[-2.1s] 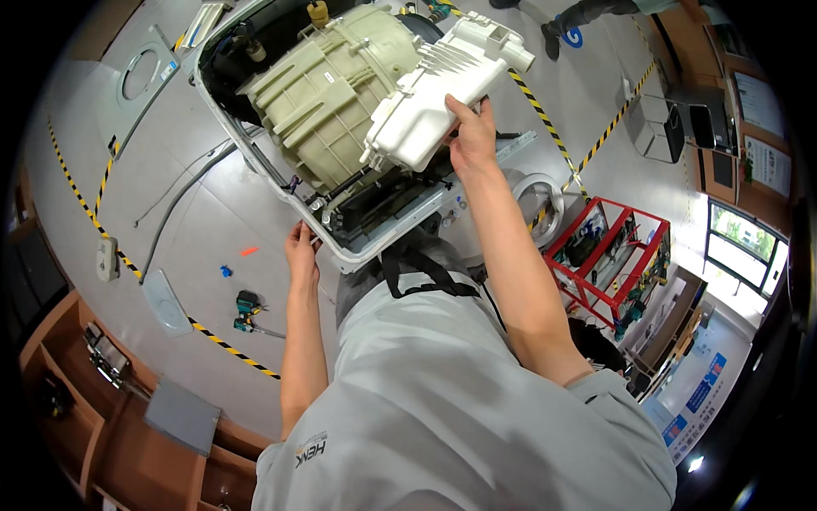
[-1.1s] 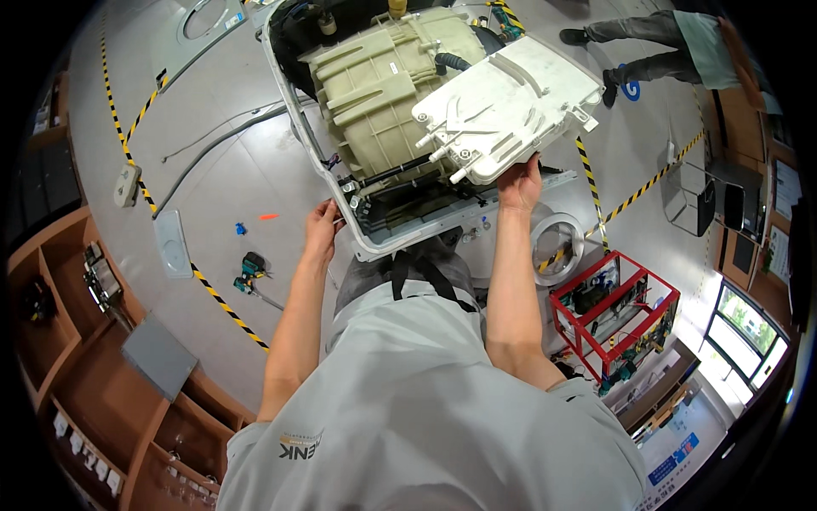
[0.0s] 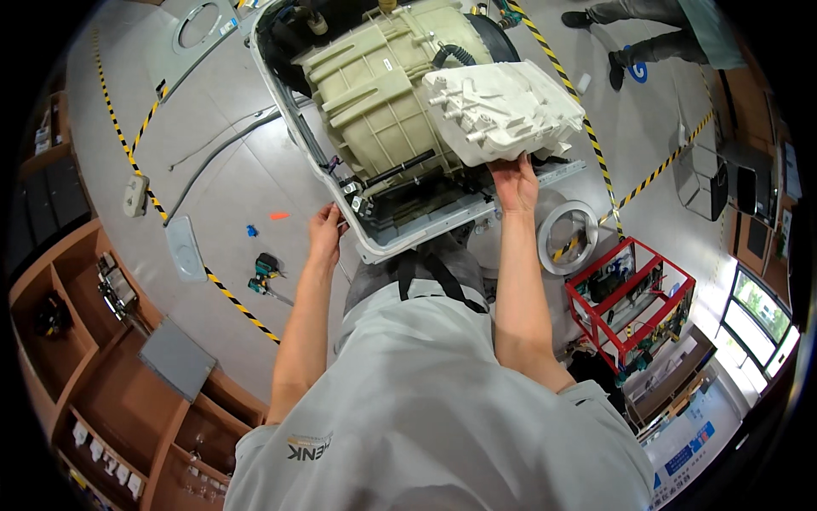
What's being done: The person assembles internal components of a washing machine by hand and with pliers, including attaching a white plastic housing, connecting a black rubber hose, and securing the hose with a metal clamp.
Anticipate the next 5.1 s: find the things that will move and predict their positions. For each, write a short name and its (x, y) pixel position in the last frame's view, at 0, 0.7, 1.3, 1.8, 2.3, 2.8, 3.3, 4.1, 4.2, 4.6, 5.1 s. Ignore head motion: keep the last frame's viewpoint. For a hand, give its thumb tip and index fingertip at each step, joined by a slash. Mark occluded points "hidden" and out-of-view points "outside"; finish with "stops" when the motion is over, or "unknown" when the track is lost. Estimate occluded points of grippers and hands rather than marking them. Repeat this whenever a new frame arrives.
white plastic dispenser housing: (503, 111) (641, 147) (605, 163) (564, 144) (558, 165) (550, 209) (532, 163) (522, 134) (516, 133) (506, 135) (506, 138)
black ribbed rubber hose: (452, 54) (623, 59) (583, 75) (509, 63) (488, 90) (491, 134) (495, 73) (485, 65) (482, 66) stops
left hand: (336, 203)/(344, 201) (336, 205)/(342, 204) (328, 207)/(335, 205) (375, 175)/(352, 159) (523, 165)/(513, 139) (524, 162)/(507, 166) (517, 94)/(494, 117) (503, 79)/(501, 101) (499, 81)/(497, 101) (492, 81)/(490, 101) (493, 86)/(490, 104)
right hand: (523, 151)/(523, 133) (642, 198)/(639, 175) (613, 214)/(609, 193) (582, 197)/(570, 175) (586, 213)/(569, 188) (571, 256)/(562, 224) (541, 255)/(533, 242) (463, 50)/(503, 48) (467, 54)/(506, 49) (461, 52)/(492, 51) (464, 55)/(492, 59)

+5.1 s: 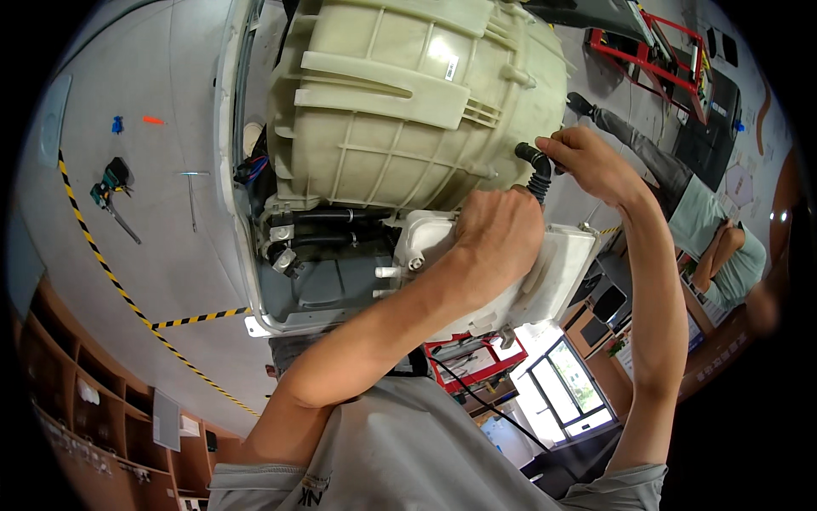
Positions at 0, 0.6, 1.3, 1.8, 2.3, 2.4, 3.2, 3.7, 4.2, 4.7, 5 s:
white plastic dispenser housing: (507, 280) (504, 282) (504, 279) (501, 277) (501, 276) (500, 277) (501, 269) (492, 262) (492, 254) (516, 261) (520, 260)
black ribbed rubber hose: (539, 167) (532, 169) (531, 168) (525, 171) (527, 169) (526, 170) (524, 170) (508, 157) (478, 138) (463, 136) (461, 136)
left hand: (541, 214)/(516, 221) (534, 211)/(511, 222) (532, 209)/(511, 220) (524, 205)/(504, 215) (529, 207)/(505, 213) (527, 204)/(505, 212) (521, 203)/(499, 211) (515, 189)/(478, 200) (496, 159)/(449, 172) (497, 115)/(473, 122) (490, 115)/(476, 121)
right hand: (539, 142)/(554, 166) (528, 143)/(551, 161) (528, 141)/(546, 154) (521, 136)/(535, 146) (518, 136)/(537, 148) (519, 137)/(537, 147) (517, 129)/(529, 145) (616, 257)/(603, 240) (555, 271)/(540, 257) stops

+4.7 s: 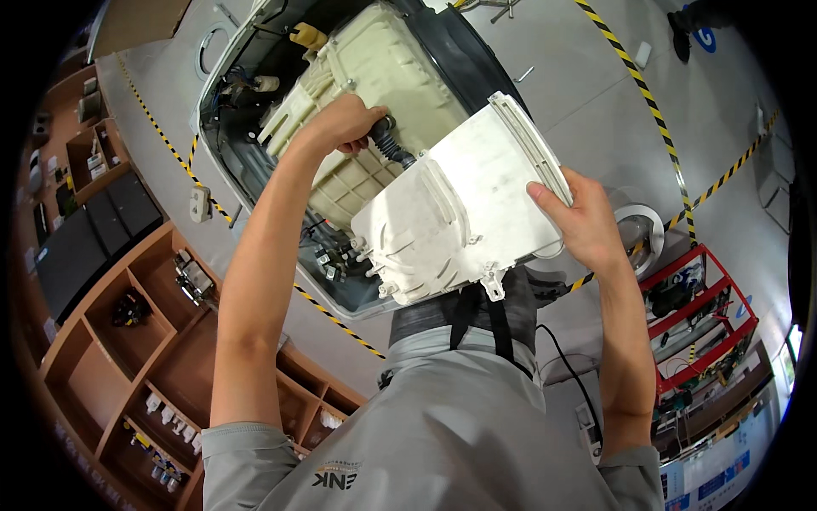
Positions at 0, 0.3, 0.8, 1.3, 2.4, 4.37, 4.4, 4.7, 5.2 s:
white plastic dispenser housing: (460, 204) (462, 201) (459, 196) (475, 191) (457, 191) (462, 207) (459, 207) (456, 198) (436, 172)
left hand: (384, 108)/(367, 134) (383, 113)/(366, 132) (385, 113)/(372, 131) (430, 209)/(387, 152) (436, 274)/(436, 228) (399, 244)/(403, 232) (396, 243)/(405, 232) (383, 232)/(397, 223) (341, 228)/(367, 214)
right hand: (534, 187)/(537, 183) (534, 184)/(539, 182) (528, 172)/(534, 172) (532, 161)/(535, 162) (523, 161)/(518, 157) (554, 186)/(556, 170) (553, 185)/(555, 169) (528, 179)/(537, 164) (553, 111)/(531, 117)

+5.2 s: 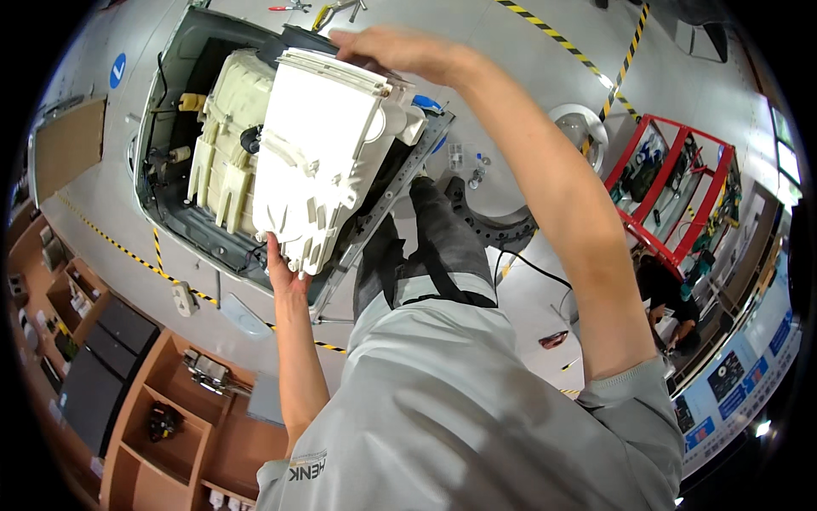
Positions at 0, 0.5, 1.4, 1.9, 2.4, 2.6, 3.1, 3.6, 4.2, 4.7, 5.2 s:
white plastic dispenser housing: (325, 153) (316, 167) (312, 175) (308, 184) (308, 183) (308, 180) (322, 182) (339, 157) (348, 156) (359, 220) (433, 267)
left hand: (268, 233)/(288, 215) (251, 238)/(267, 226) (255, 240)/(270, 229) (257, 251)/(269, 240) (258, 250)/(268, 239) (258, 247)/(269, 236) (262, 249)/(276, 237) (284, 231)/(298, 222) (291, 234)/(308, 221) (292, 253)/(313, 255) (324, 280)/(332, 284)
right hand: (337, 41)/(345, 59) (420, 106)/(403, 104) (411, 128)/(394, 124) (406, 126)/(391, 125) (406, 123)/(393, 122) (407, 124)/(394, 122) (417, 124)/(400, 114) (557, 174)/(549, 174) (619, 162)/(612, 163) (638, 13)/(637, 17) outside

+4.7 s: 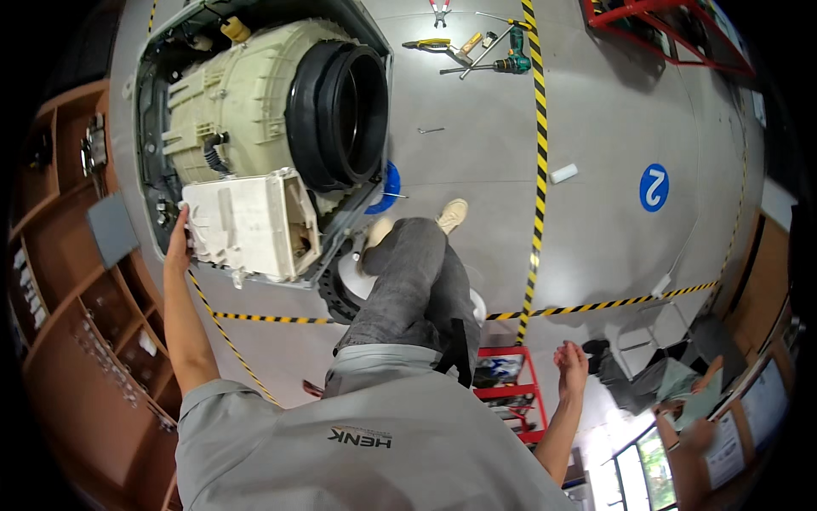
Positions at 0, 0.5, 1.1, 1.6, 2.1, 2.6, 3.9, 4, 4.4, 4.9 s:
white plastic dispenser housing: (246, 225) (256, 301) (236, 301) (264, 247) (247, 227) stops
yellow and black pliers: (430, 46) (430, 46) (429, 40) (455, 36) (225, 59) (219, 97) (218, 104) stops
left hand: (185, 209)/(199, 214) (188, 243)/(193, 243) (193, 212)/(196, 218) (211, 186)/(209, 202) (228, 145)/(209, 155) (233, 142)/(225, 146) (232, 142)/(227, 145) (232, 142)/(227, 145) (234, 143)/(227, 145) (238, 148)/(227, 146)
right hand: (570, 342)/(566, 341) (539, 118)/(542, 119) (442, 50)/(439, 46) (487, 43)/(485, 45) (239, 16)/(232, 27) (220, 58)/(211, 71) (208, 66)/(192, 96) (208, 67)/(192, 95) (209, 75)/(197, 87) (215, 70)/(203, 80)

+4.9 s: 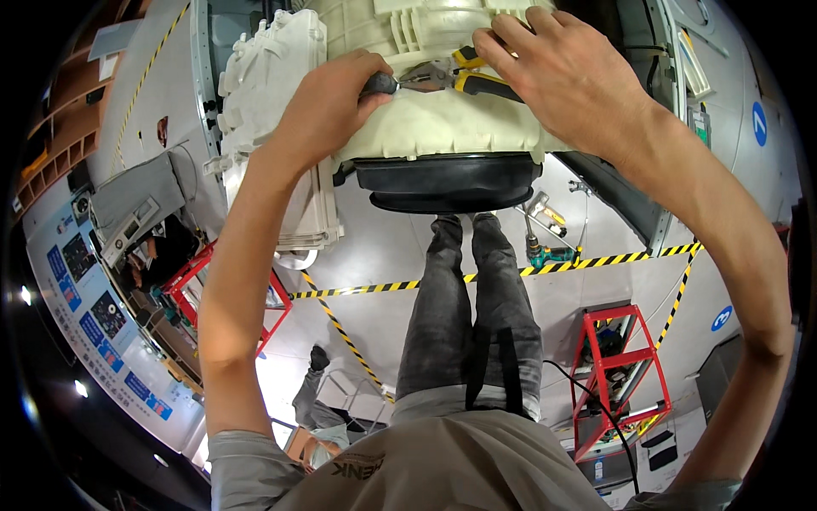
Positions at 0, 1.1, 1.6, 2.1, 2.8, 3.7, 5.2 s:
white plastic dispenser housing: (271, 128) (271, 128) (288, 147) (307, 135) (308, 138) (296, 129) (316, 116)
black ribbed rubber hose: (378, 84) (358, 92) stops
yellow and black pliers: (460, 74) (545, 123) (364, 104) (373, 129) (393, 109) (563, 286) (531, 303)
left hand: (385, 95)/(386, 71) (249, 239)/(253, 237) (271, 213)/(310, 214) (307, 211)/(326, 208) (298, 209)/(316, 202) (283, 220)/(310, 198) (307, 200)/(334, 186)
right hand: (531, 71)/(517, 39) (592, 183)/(573, 113) (359, 157)/(381, 113) (373, 180)/(382, 146) (397, 172)/(409, 134) (543, 330)/(564, 297) (503, 342)/(521, 314)

